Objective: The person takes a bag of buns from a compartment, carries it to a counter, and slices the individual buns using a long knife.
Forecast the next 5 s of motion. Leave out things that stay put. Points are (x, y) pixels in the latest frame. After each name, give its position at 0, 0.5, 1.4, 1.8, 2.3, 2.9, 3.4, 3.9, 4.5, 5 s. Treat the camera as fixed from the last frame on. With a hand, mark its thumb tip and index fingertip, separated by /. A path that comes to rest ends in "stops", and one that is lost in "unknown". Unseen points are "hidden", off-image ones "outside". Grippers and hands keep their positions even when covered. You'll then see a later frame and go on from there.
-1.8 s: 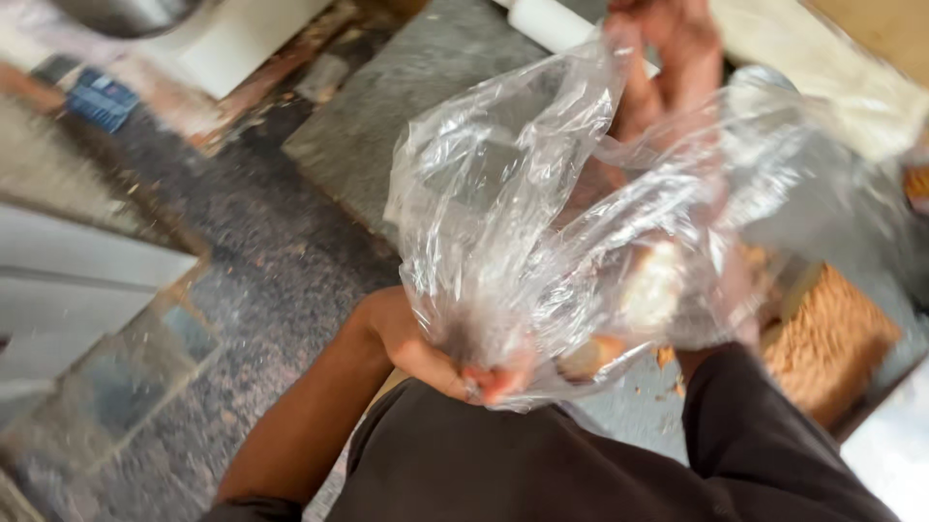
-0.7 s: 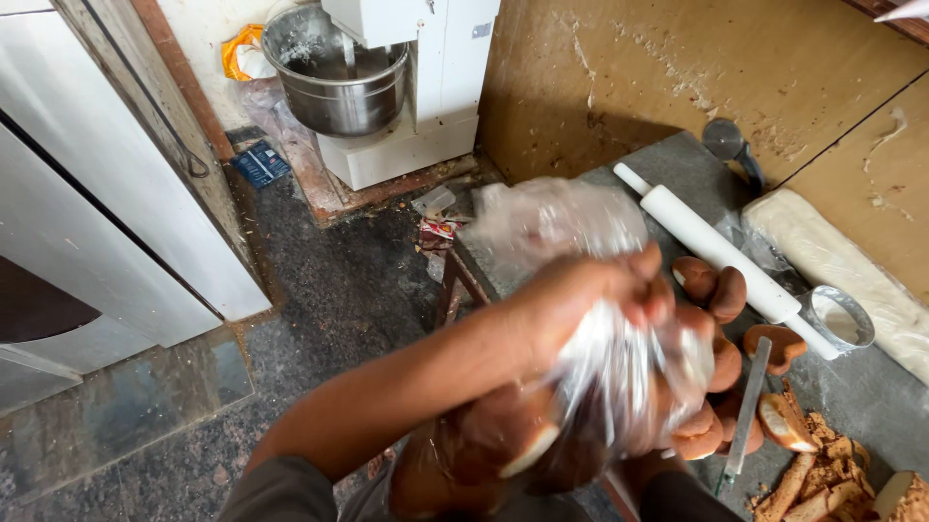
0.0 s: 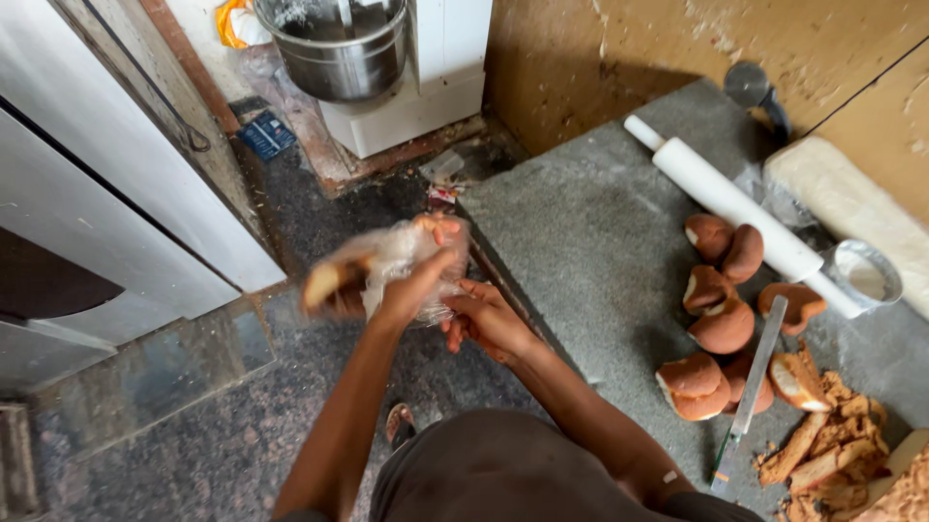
clear plastic bag of buns: (385, 278) (473, 297) (461, 309) (457, 271) (470, 328) (441, 340) (411, 403) (341, 439) outside outside
left hand: (451, 250)/(440, 238) (485, 298)/(463, 257) (459, 286)/(424, 252) (465, 289)/(439, 265) (458, 301)/(454, 289) (450, 350)/(444, 346) (450, 374)/(450, 366) (341, 403)/(334, 399) outside outside
right hand: (450, 295)/(437, 295) (510, 266)/(498, 258) (485, 226)/(471, 244) (516, 216)/(506, 223) (481, 277)/(469, 266) (451, 341)/(463, 306) (448, 350)/(446, 336) (358, 373)/(357, 369) (25, 515)/outside outside

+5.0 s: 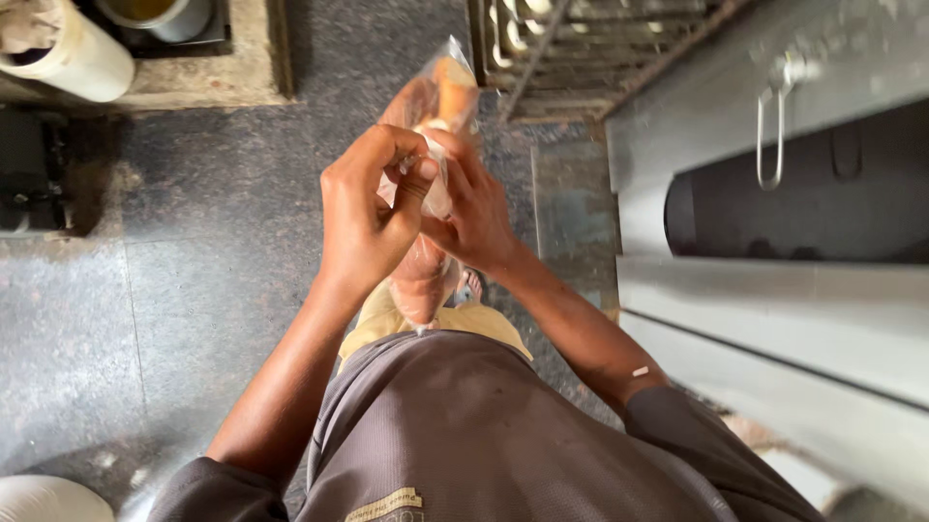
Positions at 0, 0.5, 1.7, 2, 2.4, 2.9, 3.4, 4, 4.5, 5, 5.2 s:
clear plastic bag of buns: (428, 188) outside outside outside outside outside outside outside outside outside outside
left hand: (424, 164)/(416, 156) outside outside outside outside outside outside outside outside outside outside
right hand: (396, 211)/(425, 140) outside outside outside outside outside outside outside outside outside outside

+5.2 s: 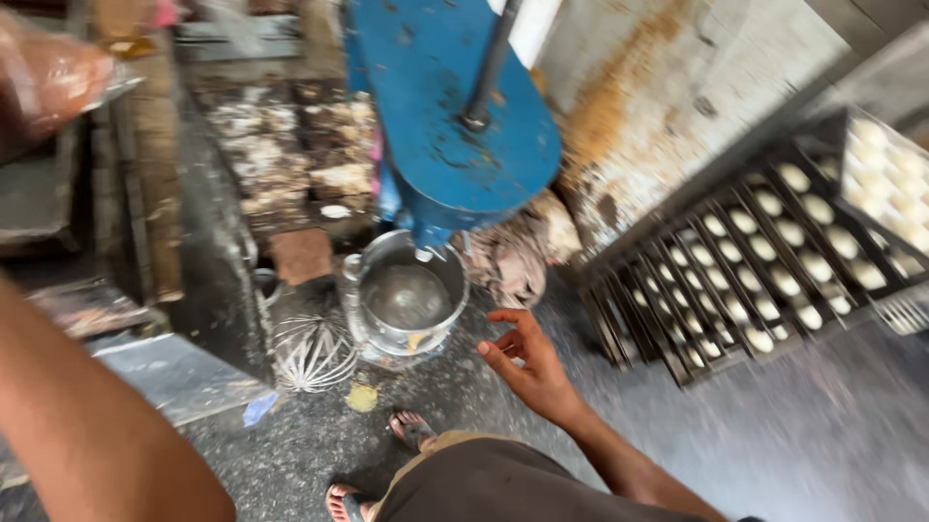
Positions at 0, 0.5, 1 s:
left hand: (77, 396)/(76, 402) (395, 343)/(386, 349) (655, 292)/(638, 286)
right hand: (479, 347)/(489, 314) (530, 355)/(541, 304) (732, 313)/(769, 282)

